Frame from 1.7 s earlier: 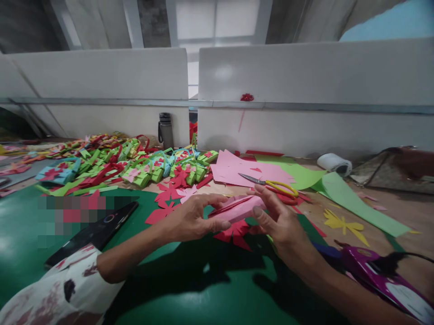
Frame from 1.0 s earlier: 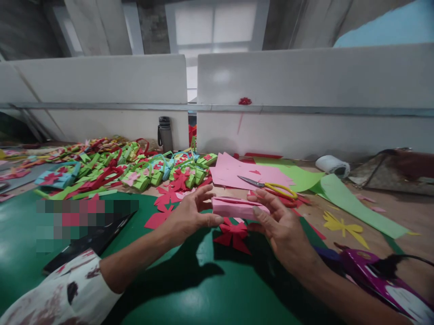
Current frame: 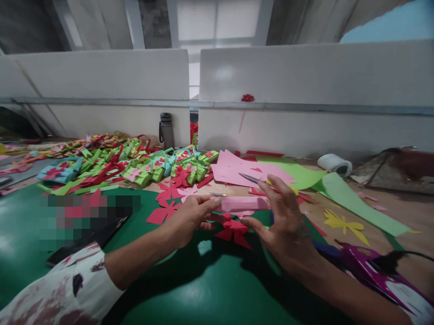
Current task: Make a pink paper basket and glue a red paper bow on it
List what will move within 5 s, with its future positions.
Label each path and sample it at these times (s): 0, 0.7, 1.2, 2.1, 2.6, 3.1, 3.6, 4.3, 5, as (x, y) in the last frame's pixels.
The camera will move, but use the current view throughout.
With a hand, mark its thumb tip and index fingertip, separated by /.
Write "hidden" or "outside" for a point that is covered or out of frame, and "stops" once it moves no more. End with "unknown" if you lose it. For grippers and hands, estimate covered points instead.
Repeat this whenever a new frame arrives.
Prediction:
pink paper basket: (240, 205) (238, 216) (243, 207) (244, 204) (248, 202) (242, 212) (241, 210) (233, 205) (237, 208)
left hand: (225, 197)/(230, 205) (235, 227)/(235, 203) (223, 210)/(218, 210) (221, 207)/(218, 206) (226, 196)/(226, 194) (228, 204)/(230, 206) (227, 198)/(220, 202) (214, 191)/(207, 197) (216, 196)/(206, 202)
right hand: (245, 212)/(254, 183) (242, 221)/(241, 210) (245, 213)/(247, 204) (252, 204)/(253, 196) (258, 196)/(256, 191) (250, 207)/(250, 198) (259, 206)/(260, 191) (260, 209)/(262, 214) (263, 205)/(266, 216)

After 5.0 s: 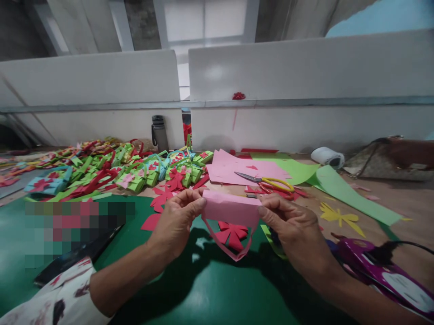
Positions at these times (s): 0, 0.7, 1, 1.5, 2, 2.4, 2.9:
pink paper basket: (231, 209) (233, 204) (227, 217) (216, 219) (225, 232) (222, 244) (216, 230)
blue hot glue gun: (326, 254) (326, 254) (326, 254) (326, 254) (326, 254) (326, 254) (285, 232)
left hand: (209, 199)/(200, 205) (197, 182)/(196, 180) (191, 180)/(214, 205) (213, 204)/(209, 200) (206, 198)/(220, 215) (222, 218)/(245, 245) (217, 211)/(236, 227)
right hand: (257, 205)/(260, 215) (269, 206)/(270, 214) (278, 231)/(265, 240) (249, 208)/(244, 197) (243, 215)/(239, 199) (235, 226)/(230, 209) (300, 239)/(292, 222)

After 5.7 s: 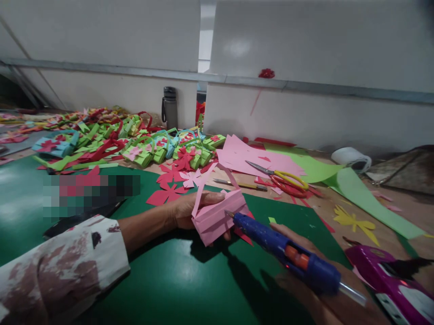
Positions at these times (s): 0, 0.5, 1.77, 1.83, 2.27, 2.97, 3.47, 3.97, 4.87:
pink paper basket: (219, 218) (219, 217) (219, 218) (219, 219) (219, 219) (211, 203) (210, 199) (212, 204) (209, 197)
red paper bow: (245, 237) (245, 237) (245, 237) (245, 237) (245, 237) (245, 237) (245, 237) (236, 227) (250, 225)
blue hot glue gun: (286, 253) (288, 258) (287, 260) (287, 259) (289, 257) (300, 217) (341, 251) stops
left hand: (225, 195)/(239, 214) (226, 193)/(242, 213) (225, 195)/(241, 214) (225, 195)/(240, 214) (225, 195)/(240, 214) (213, 180)/(232, 197) (213, 180)/(228, 190) (220, 187)/(230, 196) (211, 174)/(226, 187)
right hand: (280, 267)/(270, 224) (279, 269)/(269, 225) (277, 273)/(270, 225) (277, 272)/(270, 225) (279, 272)/(270, 226) (333, 226)/(307, 203) (281, 223)/(275, 216) (240, 220)/(248, 221) (249, 221)/(254, 220)

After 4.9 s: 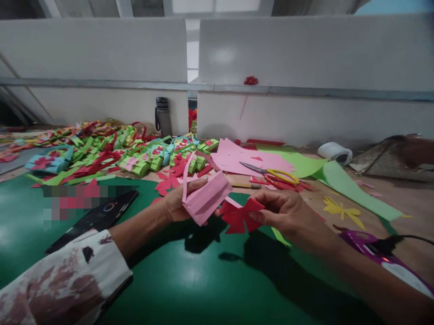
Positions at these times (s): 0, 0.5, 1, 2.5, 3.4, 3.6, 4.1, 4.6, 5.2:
pink paper basket: (207, 199) (217, 221) (219, 224) (222, 226) (225, 228) (225, 228) (225, 227) (225, 227) (221, 231)
red paper bow: (241, 215) (241, 231) (242, 233) (245, 233) (245, 234) (245, 235) (246, 235) (246, 235) (244, 240)
left hand: (207, 177)/(222, 188) (227, 200)/(233, 212) (236, 205)/(243, 213) (238, 207)/(246, 216) (242, 209)/(244, 220) (242, 209)/(243, 221) (242, 210)/(244, 221) (240, 209)/(244, 221) (234, 207)/(245, 223)
right hand: (245, 217)/(250, 215) (240, 224)/(239, 228) (243, 225)/(246, 235) (244, 225)/(242, 231) (243, 223)/(242, 232) (244, 223)/(241, 231) (244, 223)/(243, 231) (245, 222)/(244, 228) (242, 226)/(240, 220)

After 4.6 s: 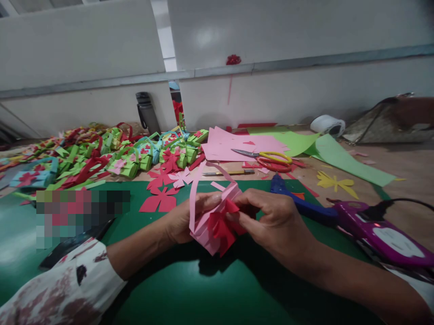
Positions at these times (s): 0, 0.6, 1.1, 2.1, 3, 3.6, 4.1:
left hand: (224, 198)/(232, 209) (220, 196)/(234, 210) (210, 189)/(222, 203) (222, 199)/(238, 211) stops
right hand: (233, 210)/(233, 216) (230, 213)/(227, 208) (258, 177)/(250, 184) (229, 210)/(237, 167) (230, 210)/(234, 169) (230, 212)/(235, 169) (233, 210)/(234, 170)

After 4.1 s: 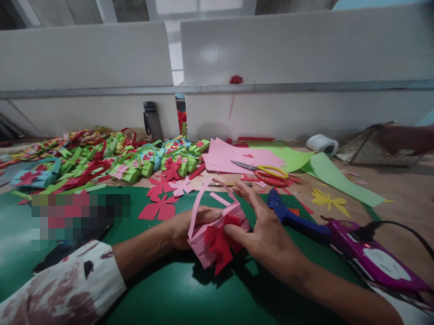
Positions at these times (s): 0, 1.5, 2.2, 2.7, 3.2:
red paper bow: (222, 239) (222, 243) (222, 244) (226, 242) (228, 249)
left hand: (222, 213)/(237, 223) (223, 215)/(238, 226) (224, 215)/(236, 226) (223, 216)/(235, 223) (233, 226)/(236, 226)
right hand: (231, 223)/(233, 183) (229, 225)/(233, 183) (229, 227)/(230, 184) (235, 208)/(240, 178) (236, 202)/(232, 213)

